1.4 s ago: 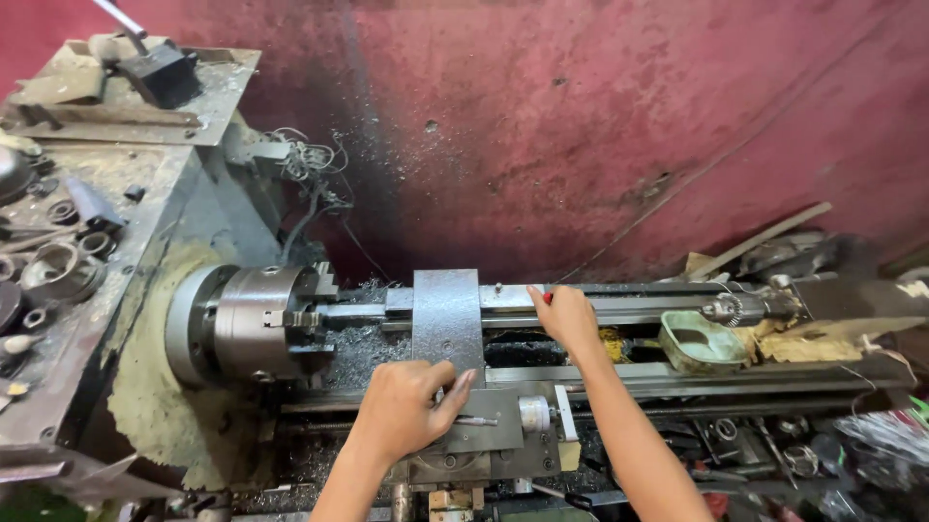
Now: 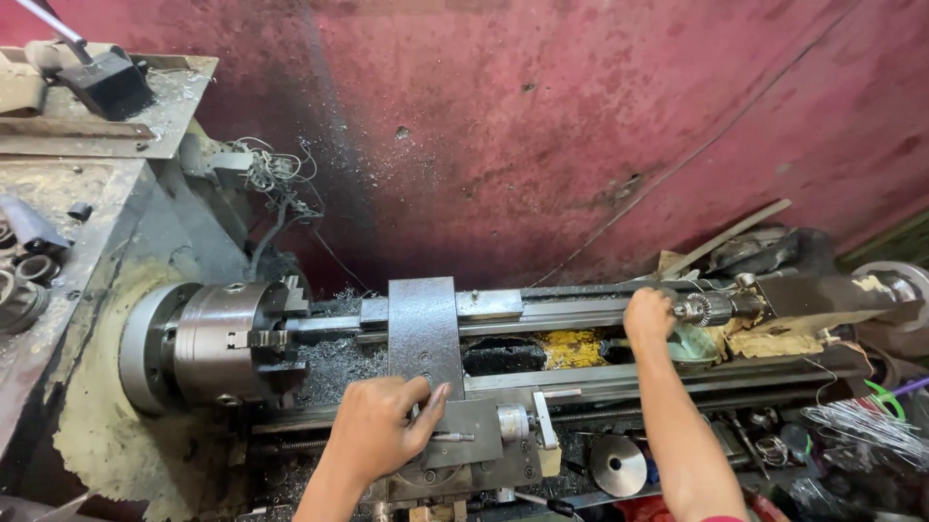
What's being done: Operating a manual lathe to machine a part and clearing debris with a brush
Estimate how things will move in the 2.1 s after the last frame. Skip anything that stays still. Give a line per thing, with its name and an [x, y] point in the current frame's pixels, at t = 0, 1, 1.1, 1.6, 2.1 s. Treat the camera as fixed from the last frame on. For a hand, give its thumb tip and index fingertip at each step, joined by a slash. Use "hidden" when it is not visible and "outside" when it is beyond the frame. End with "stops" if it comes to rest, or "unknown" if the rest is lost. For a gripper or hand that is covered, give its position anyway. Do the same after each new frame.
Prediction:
small red-handled brush: hidden hidden [602, 302] [543, 311] hidden
right hand: [643, 301]/[647, 299] [633, 305]/[650, 301] [610, 309]/[619, 315] [534, 313]/[536, 306] [618, 306]/[629, 310]

